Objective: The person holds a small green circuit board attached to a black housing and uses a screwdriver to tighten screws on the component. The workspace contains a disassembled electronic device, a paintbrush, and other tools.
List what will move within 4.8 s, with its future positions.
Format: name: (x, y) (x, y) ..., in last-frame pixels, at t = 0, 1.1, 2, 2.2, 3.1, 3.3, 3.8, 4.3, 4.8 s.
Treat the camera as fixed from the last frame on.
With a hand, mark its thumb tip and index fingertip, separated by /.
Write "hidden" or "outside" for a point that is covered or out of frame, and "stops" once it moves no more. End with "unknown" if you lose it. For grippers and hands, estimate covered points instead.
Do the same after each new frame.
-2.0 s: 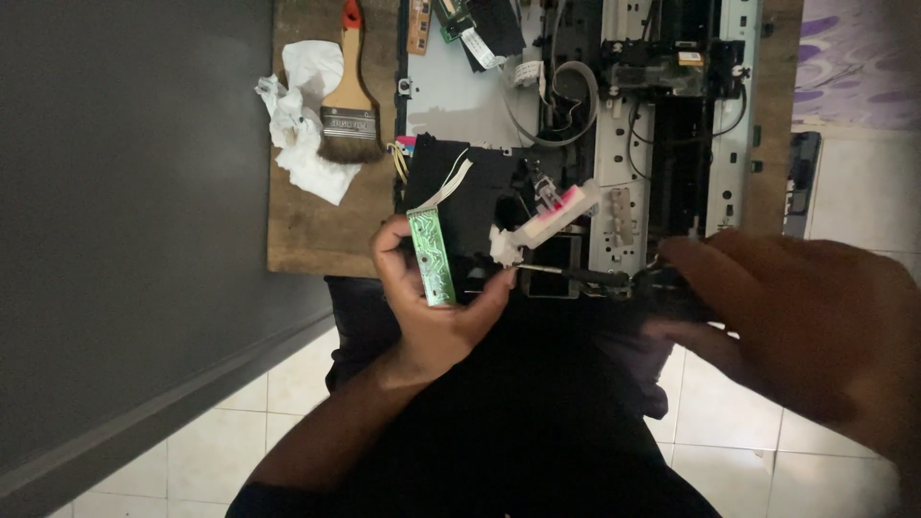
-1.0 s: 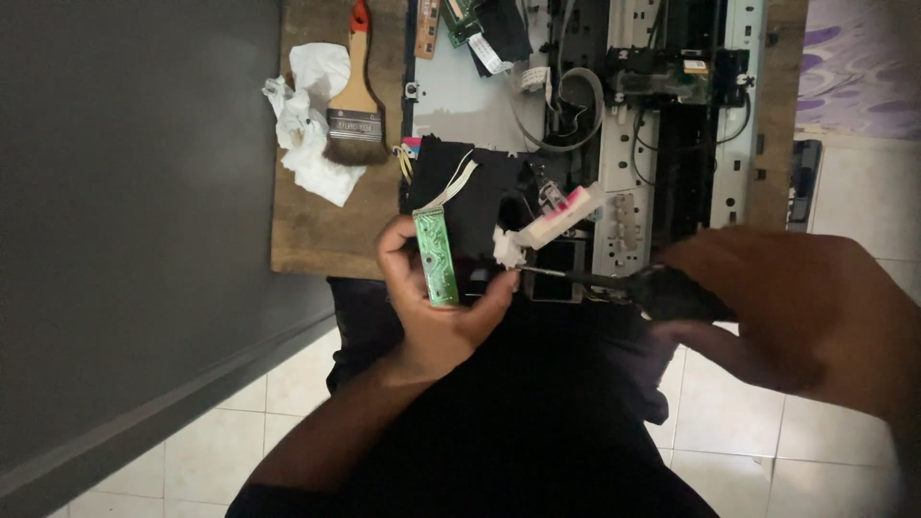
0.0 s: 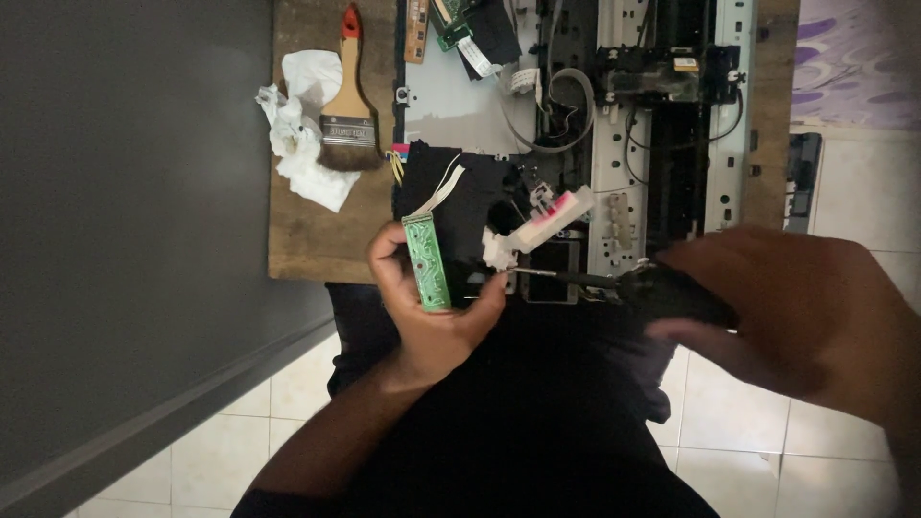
black multi-bit screwdriver: (651, 289) (642, 286) (642, 291) (641, 296) (640, 294) (641, 298) (634, 300) (640, 289) (631, 300)
right hand: (658, 326)/(672, 263) (660, 307)/(656, 272) (652, 328)/(659, 291) (649, 332)/(654, 296) (660, 324)/(634, 265) (641, 351)/(617, 247) (654, 317)/(601, 275) (644, 343)/(588, 275) (648, 316)/(576, 275)

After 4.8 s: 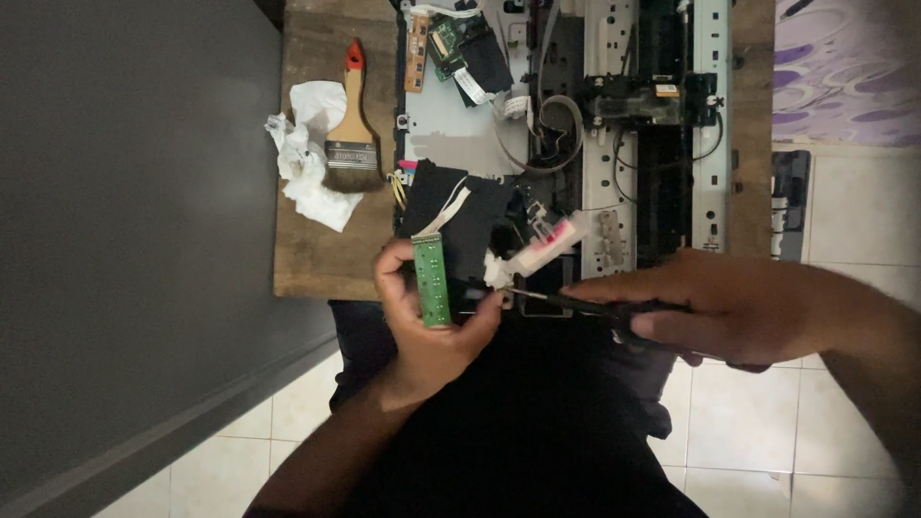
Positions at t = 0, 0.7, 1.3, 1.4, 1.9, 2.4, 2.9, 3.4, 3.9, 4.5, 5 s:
black housing with green circuit board and white plastic part: (463, 245) (465, 245) (463, 242) (464, 243) (465, 249) (475, 275) (459, 314) (488, 302) (481, 297) (469, 291) (481, 298)
black multi-bit screwdriver: (622, 314) (620, 308) (628, 313) (628, 324) (625, 318) (867, 264) (775, 174) (756, 191) (761, 200) stops
left hand: (498, 299)/(424, 250) (500, 296)/(426, 249) (499, 295)/(423, 245) (497, 294)/(424, 246) (499, 304)/(426, 255) (500, 342)/(433, 312) (424, 353)/(419, 355) (473, 371)/(456, 344) (467, 352)/(452, 338) (455, 351)/(446, 334) (463, 352)/(439, 372)
right hand: (634, 327)/(568, 290) (648, 335)/(593, 293) (633, 339)/(575, 292) (631, 375)/(571, 293) (633, 352)/(573, 297) (855, 319)/(827, 259) (750, 197)/(777, 143) (738, 190)/(763, 149) (822, 145)/(829, 144) (447, 169)/(434, 170) (426, 186)/(428, 189)

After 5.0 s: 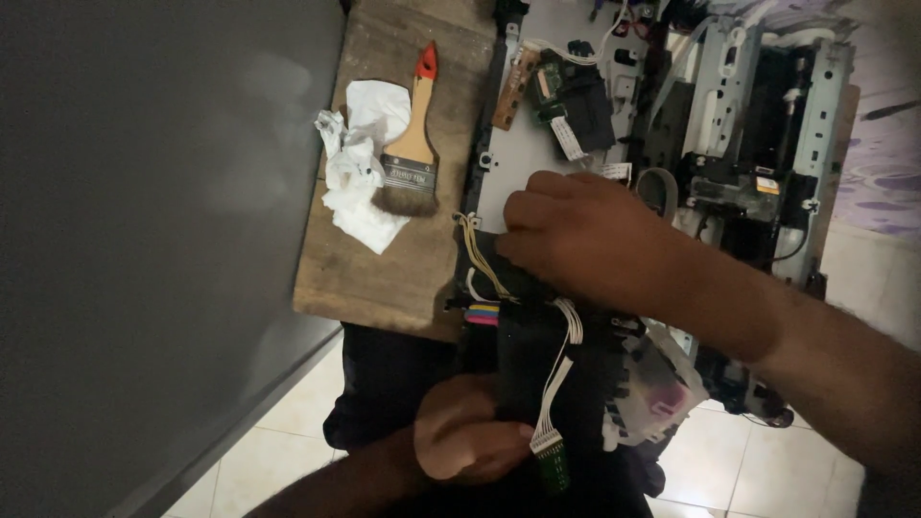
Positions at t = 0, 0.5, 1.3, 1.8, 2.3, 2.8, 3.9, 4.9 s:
black housing with green circuit board and white plastic part: (555, 378) (546, 375) (570, 346) (577, 341) stops
small metal screw: hidden hidden (623, 431) (631, 413) (623, 410) (628, 408) (625, 400) (610, 393)
left hand: (532, 438)/(501, 454) (519, 420)/(484, 438) (585, 410)/(523, 360) (598, 406)/(535, 356) (596, 406)/(531, 359) (606, 407)/(536, 359) (607, 407)/(530, 355) (605, 400)/(532, 350)
right hand: (514, 245)/(516, 249) (541, 242)/(532, 241) (635, 446)/(632, 429) (644, 422)/(641, 411) (638, 420)/(632, 406) (646, 418)/(634, 403) (618, 400)/(645, 397) (610, 399)/(624, 387)

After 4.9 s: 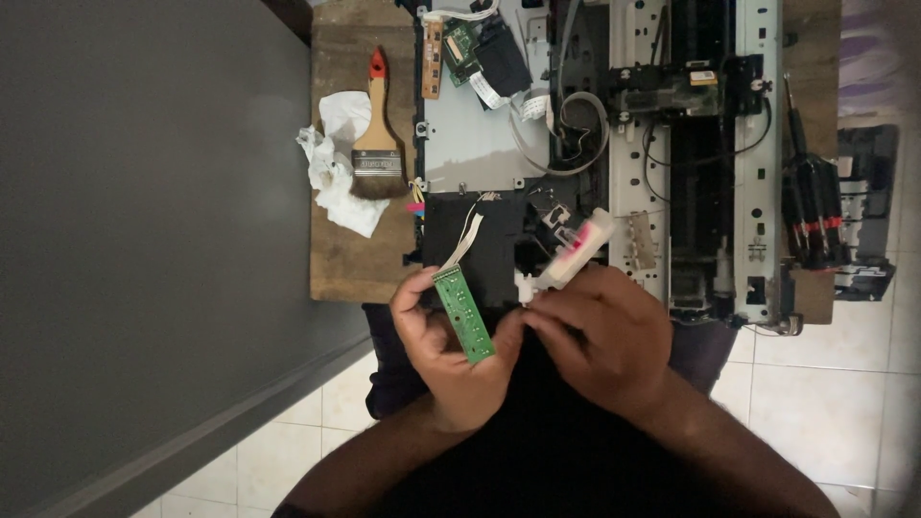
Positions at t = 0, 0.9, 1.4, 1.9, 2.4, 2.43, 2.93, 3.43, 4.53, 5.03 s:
black multi-bit screwdriver: (810, 194) (810, 194) (810, 194) (810, 194) (810, 194) (810, 194) (810, 194) (810, 194) (915, 307) (670, 354)
small metal screw: (525, 307) (543, 303) (545, 298) (548, 299) (538, 302) (539, 301) (536, 302) hidden hidden hidden
left hand: (518, 312)/(435, 274) (522, 316)/(437, 278) (521, 316)/(440, 279) (523, 315)/(440, 280) (521, 315)/(440, 280) (519, 314)/(440, 280) (519, 316)/(440, 281) (510, 318)/(433, 283) (515, 331)/(401, 264) (513, 329)/(406, 265)
right hand: (527, 312)/(537, 299) (545, 306)/(552, 296) (545, 300)/(555, 296) (544, 302)/(555, 301) (544, 306)/(546, 300) (545, 306)/(546, 298) (537, 306)/(544, 305) (677, 301)/(688, 292) outside (681, 392)/(650, 324)

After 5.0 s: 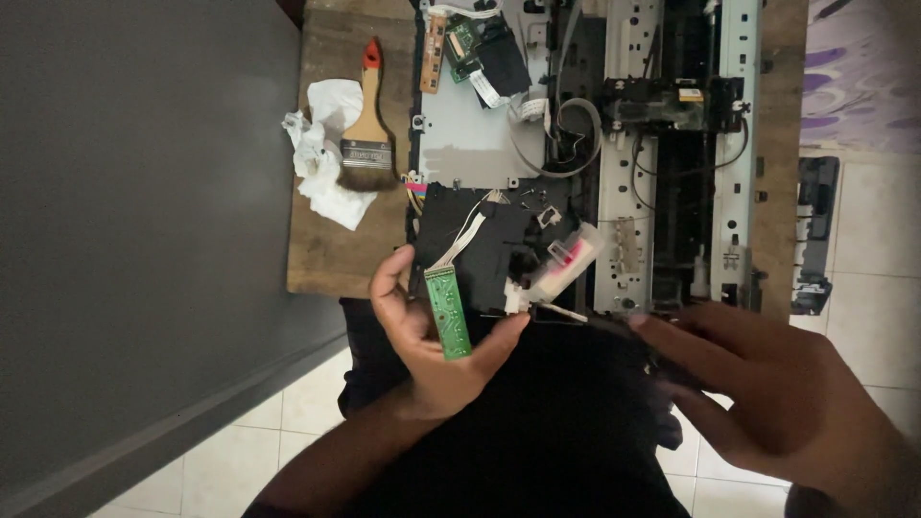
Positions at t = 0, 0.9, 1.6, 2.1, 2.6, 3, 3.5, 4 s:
black multi-bit screwdriver: (659, 353) (659, 339) (663, 336) (671, 336) (671, 335) (673, 335) (673, 342) (672, 342)
right hand: (669, 389)/(643, 322) (683, 380)/(638, 320) (712, 341)/(653, 313) (695, 373)/(674, 304) (689, 375)/(673, 298) (683, 373)/(674, 307) (684, 375)/(686, 316) (693, 380)/(685, 326)

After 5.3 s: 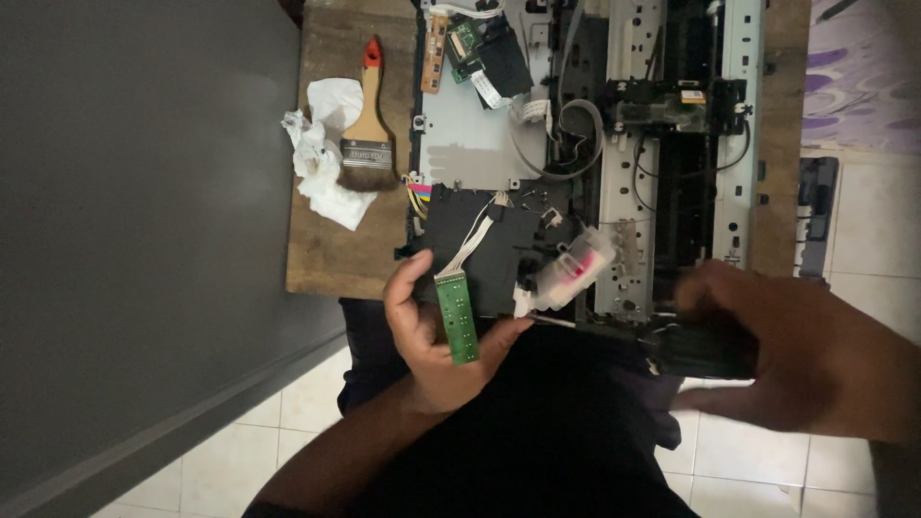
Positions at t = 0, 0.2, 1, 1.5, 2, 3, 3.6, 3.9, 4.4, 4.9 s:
left hand: (522, 326)/(425, 259) (522, 323)/(423, 258) (519, 322)/(427, 257) (520, 323)/(432, 257) (522, 327)/(435, 256) (516, 322)/(432, 257) (518, 322)/(435, 256) (516, 319)/(431, 254) (514, 319)/(436, 245) (520, 321)/(447, 249)
right hand: (683, 409)/(680, 321) (687, 376)/(675, 300) (687, 398)/(676, 320) (687, 400)/(680, 313) (689, 410)/(678, 321) (672, 380)/(656, 319) (671, 378)/(659, 322) (668, 405)/(640, 310) (668, 388)/(600, 326) (668, 382)/(606, 328)

